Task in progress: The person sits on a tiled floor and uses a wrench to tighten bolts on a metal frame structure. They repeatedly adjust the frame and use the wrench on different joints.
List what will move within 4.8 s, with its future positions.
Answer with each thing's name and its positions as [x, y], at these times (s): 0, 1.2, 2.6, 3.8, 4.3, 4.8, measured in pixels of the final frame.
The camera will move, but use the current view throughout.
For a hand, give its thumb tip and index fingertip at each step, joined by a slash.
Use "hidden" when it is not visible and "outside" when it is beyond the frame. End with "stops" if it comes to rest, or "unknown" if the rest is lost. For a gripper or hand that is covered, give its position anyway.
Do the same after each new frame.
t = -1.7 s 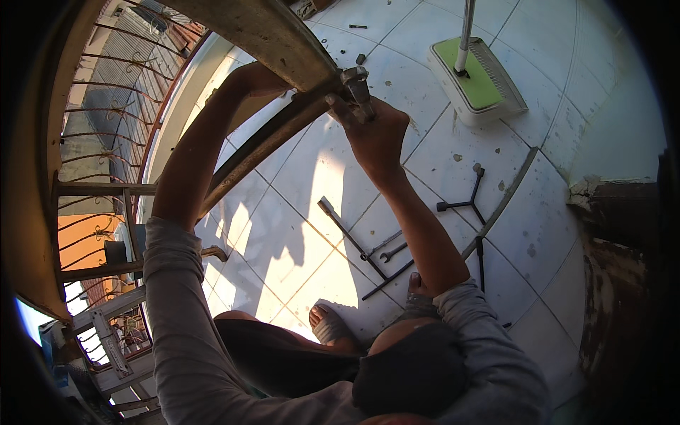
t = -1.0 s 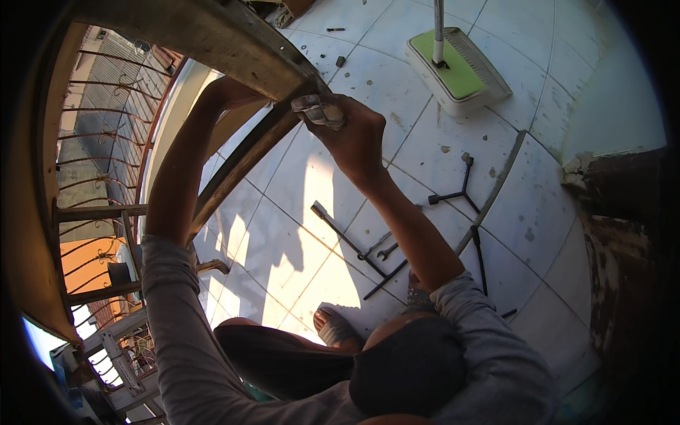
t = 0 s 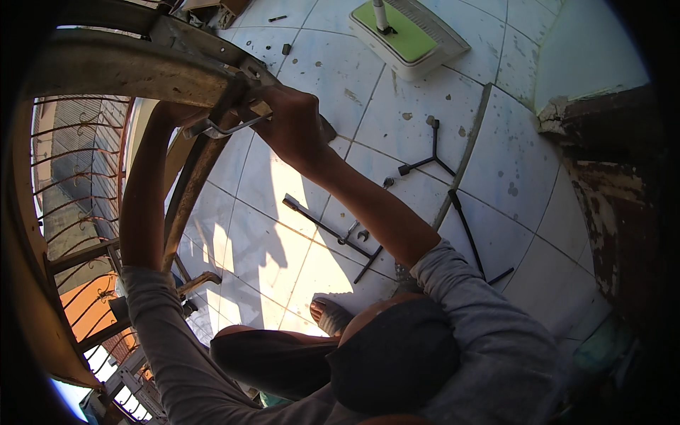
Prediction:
silver offset ring wrench: [227, 130] [268, 144] [261, 114] [377, 107] outside hidden
metal frame with long crossbars: [191, 181] [191, 181] [191, 181] [191, 181] [146, 332] [159, 262]
ladder-shaped metal side frame: [149, 69] [149, 69] [149, 69] [149, 69] [138, 77] outside
left hand: [207, 92]/[216, 74] [220, 92]/[229, 75] [227, 96]/[236, 80] [351, 208]/[347, 189] [117, 336]/[125, 321] [105, 295]/[105, 279]
right hand: [245, 116]/[247, 99] [252, 114]/[252, 95] [251, 113]/[255, 94] [355, 136]/[371, 134] [156, 66]/[206, 6] outside

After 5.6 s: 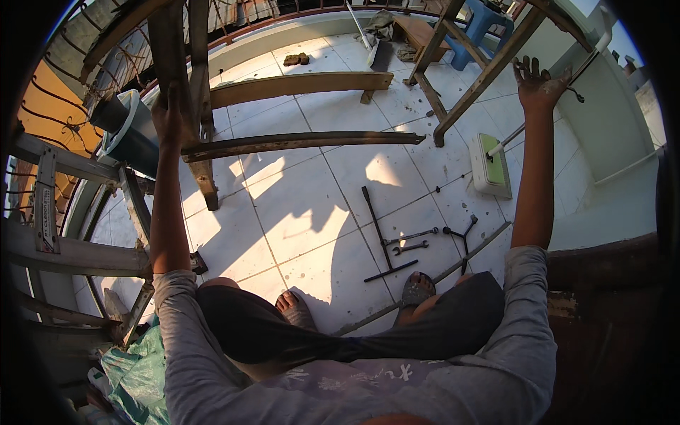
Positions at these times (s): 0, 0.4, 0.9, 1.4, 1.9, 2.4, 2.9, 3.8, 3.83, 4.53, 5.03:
silver offset ring wrench: [571, 90] [567, 92] [562, 95] [557, 98] [258, 210] [269, 191] [268, 198] hidden hidden [280, 175] [297, 194]
metal frame with long crossbars: [194, 122] [198, 132] [237, 147] [238, 147] [238, 166] [235, 168] [233, 173] [236, 166] [235, 166] [223, 168] [266, 164]
ladder-shaped metal side frame: [483, 53] [479, 56] [474, 48] [435, 44] stops
left hand: [175, 83]/[181, 84] [183, 100]/[186, 103] [237, 108]/[237, 111] [235, 104]/[261, 112] [229, 116]/[257, 125] [241, 116]/[260, 130] [249, 123]/[262, 137] [234, 148]/[244, 119] [224, 158]/[230, 115] [268, 195]/[258, 191] [221, 192]/[228, 183]
right hand: [569, 62]/[548, 71] outside [551, 4]/[544, 4] [535, 100]/[517, 97] [274, 215]/[280, 214] [280, 193]/[295, 188] [269, 202]/[278, 209] [263, 166]/[249, 172] [264, 165]/[247, 174] [263, 197]/[249, 150] [302, 192]/[310, 203]

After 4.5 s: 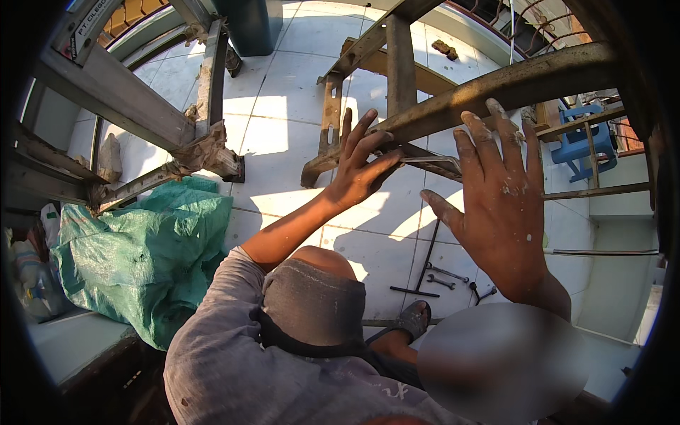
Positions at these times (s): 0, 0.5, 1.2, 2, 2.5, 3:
silver offset ring wrench: [427, 160] [401, 178] [418, 183] [380, 173] [342, 165] hidden
metal frame with long crossbars: [416, 121] [408, 135] [404, 127] [412, 128] [414, 127] [425, 130]
left hand: [395, 166]/[398, 159] [325, 121]/[334, 116] [364, 108]/[381, 123] [359, 97]/[394, 128] [353, 102]/[384, 128] [357, 127]/[378, 137]
right hand: [440, 186]/[466, 133] [412, 182]/[406, 194] [424, 191]/[441, 206] [377, 175]/[367, 192] [324, 159]/[302, 169] [401, 137]/[376, 149]

